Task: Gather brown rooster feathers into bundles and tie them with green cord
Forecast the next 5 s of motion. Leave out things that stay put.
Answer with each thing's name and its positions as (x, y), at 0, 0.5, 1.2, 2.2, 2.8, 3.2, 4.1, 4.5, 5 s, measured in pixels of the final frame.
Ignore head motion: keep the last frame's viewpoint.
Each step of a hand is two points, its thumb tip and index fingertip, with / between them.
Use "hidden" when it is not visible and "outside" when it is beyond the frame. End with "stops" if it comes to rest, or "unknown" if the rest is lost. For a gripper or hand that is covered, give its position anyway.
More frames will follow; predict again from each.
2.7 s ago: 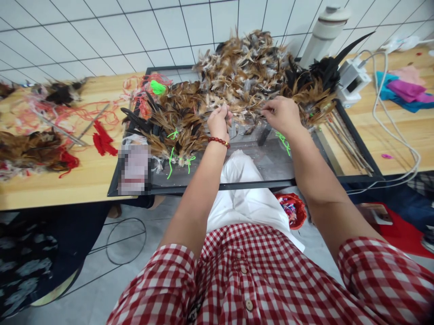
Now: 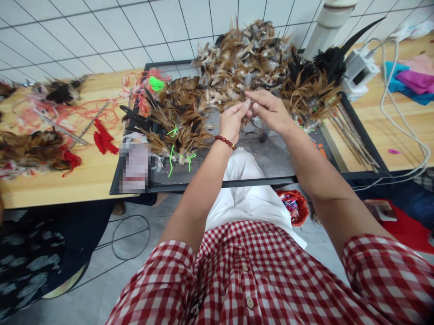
left hand: (248, 99)/(249, 102) (248, 98)/(252, 104) (259, 105)/(254, 106) (246, 96)/(244, 105) (257, 103)/(251, 111) (245, 93)/(241, 103) (250, 102)/(246, 107) (250, 98)/(247, 107) (244, 93)/(243, 105)
right hand: (246, 104)/(239, 96) (255, 105)/(243, 96) (248, 101)/(252, 106) (242, 111)/(251, 115) (250, 97)/(251, 102) (245, 114)/(253, 114) (246, 113)/(250, 116) (245, 103)/(248, 106) (250, 96)/(254, 103)

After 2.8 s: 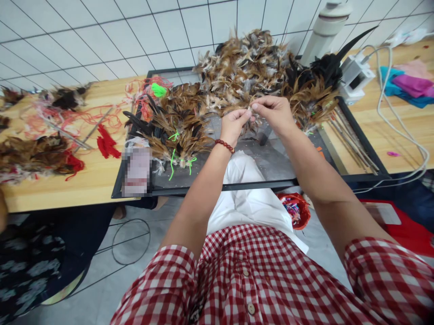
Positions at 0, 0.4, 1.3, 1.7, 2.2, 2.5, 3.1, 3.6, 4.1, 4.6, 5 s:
small bunch of brown feathers: (248, 117) (241, 115) (244, 119) (245, 118) (240, 115) (247, 116) (250, 118) (229, 113) (244, 117) (248, 117) (240, 113)
left hand: (256, 108)/(251, 116) (244, 98)/(241, 107) (250, 106)/(246, 112) (249, 102)/(247, 112) (243, 98)/(242, 109) (253, 104)/(250, 114) (261, 110)/(254, 118) (226, 102)/(230, 104) (249, 106)/(247, 108) (254, 106)/(250, 115) (237, 103)/(240, 111)
right hand: (249, 103)/(251, 107) (245, 118)/(252, 118) (246, 117)/(249, 120) (244, 108)/(248, 110) (249, 101)/(253, 108) (245, 107)/(249, 109) (252, 108)/(250, 110) (246, 145)/(249, 139) (242, 112)/(253, 115) (245, 106)/(250, 106) (244, 108)/(247, 112)

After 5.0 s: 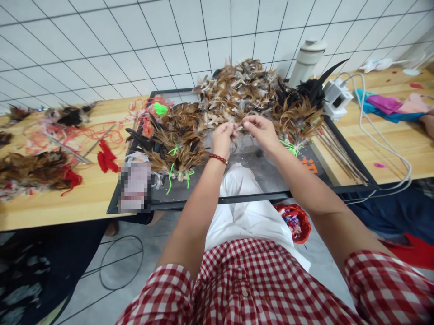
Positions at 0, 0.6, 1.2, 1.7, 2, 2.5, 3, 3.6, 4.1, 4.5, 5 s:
small bunch of brown feathers: (236, 130) (236, 135) (235, 136) (238, 132) (243, 132) (244, 134) (237, 132) (233, 134) (240, 134) stops
left hand: (234, 121)/(236, 128) (234, 129)/(236, 131) (236, 126)/(237, 129) (240, 123)/(240, 130) (247, 124)/(245, 133) (251, 124)/(249, 132) (240, 118)/(239, 129) (233, 117)/(234, 126) (241, 124)/(241, 128) (244, 125)/(243, 128) (240, 123)/(239, 130)
right hand: (240, 126)/(242, 128) (247, 128)/(241, 131) (234, 142)/(233, 139) (241, 125)/(243, 129) (242, 124)/(247, 129) (243, 121)/(245, 129) (250, 133)/(254, 134) (253, 141)/(253, 142) (237, 129)/(247, 133) (240, 131)/(245, 135) (240, 132)/(237, 132)

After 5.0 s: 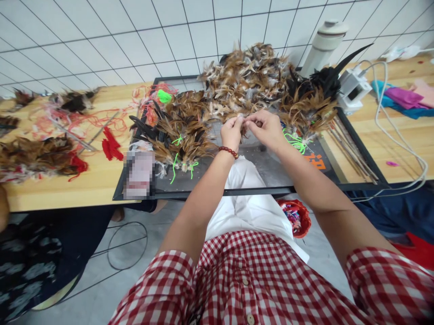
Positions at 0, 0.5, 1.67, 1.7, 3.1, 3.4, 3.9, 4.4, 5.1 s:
small bunch of brown feathers: (243, 125) (253, 129) (238, 122) (239, 123) (243, 120) (241, 120) (252, 128) (241, 123) (245, 124)
long dark feather: hidden hidden hidden hidden (259, 102) (297, 71) (274, 94) hidden hidden
left hand: (246, 113)/(245, 121) (264, 120)/(258, 129) (238, 112)/(239, 118) (241, 113)/(241, 118) (247, 113)/(245, 119) (243, 109)/(242, 118) (254, 124)/(255, 129) (241, 116)/(244, 120) (245, 115)/(249, 115)
right hand: (246, 123)/(243, 123) (251, 116)/(255, 122) (259, 120)/(254, 120) (258, 121)/(253, 121) (251, 109)/(259, 121) (291, 89)/(290, 102) (269, 98)/(272, 109) (259, 99)/(260, 107) (247, 114)/(244, 114)

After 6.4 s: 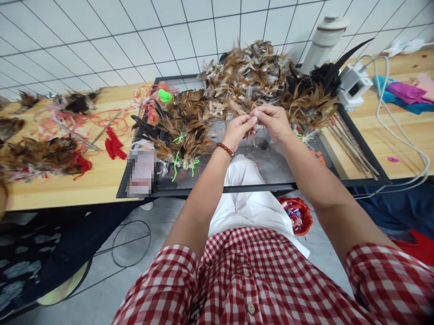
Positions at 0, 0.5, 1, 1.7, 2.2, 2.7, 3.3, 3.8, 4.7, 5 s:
small bunch of brown feathers: (252, 124) (244, 122) (248, 122) (249, 122) (250, 122) (247, 123) (252, 125) (247, 122) (237, 121) (237, 121)
left hand: (262, 114)/(254, 126) (244, 115)/(248, 119) (253, 118)/(253, 122) (255, 113)/(251, 123) (257, 111)/(253, 123) (252, 109)/(252, 119) (259, 112)/(255, 123) (252, 107)/(250, 121) (239, 106)/(240, 114) (237, 106)/(238, 113)
right hand: (247, 108)/(252, 116) (259, 130)/(256, 132) (253, 118)/(248, 118) (249, 119)/(240, 108) (253, 111)/(246, 107) (254, 117)/(244, 110) (253, 114)/(251, 118) (249, 120)/(240, 114) (258, 119)/(263, 119) (257, 119)/(262, 121)

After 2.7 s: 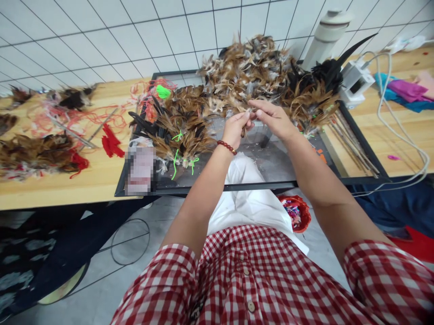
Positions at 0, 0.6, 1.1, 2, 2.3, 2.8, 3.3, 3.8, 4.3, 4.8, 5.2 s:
small bunch of brown feathers: (248, 121) (253, 122) (248, 119) (238, 118) (238, 118) (235, 118) (239, 119) (245, 121) (228, 115) (228, 116) (245, 119)
left hand: (253, 106)/(252, 116) (260, 109)/(256, 121) (253, 105)/(250, 118) (240, 104)/(241, 111) (238, 103)/(239, 110) (232, 109)/(235, 110) (240, 109)/(241, 112) (247, 111)/(247, 112) (222, 102)/(227, 106) (225, 105)/(228, 107) (246, 109)/(245, 112)
right hand: (256, 114)/(245, 108) (255, 111)/(252, 115) (250, 117)/(241, 111) (259, 117)/(264, 117) (258, 117)/(263, 119) (261, 108)/(261, 105) (255, 108)/(255, 112) (246, 114)/(250, 120) (251, 122)/(248, 121) (240, 117)/(247, 124) (242, 112)/(249, 122)

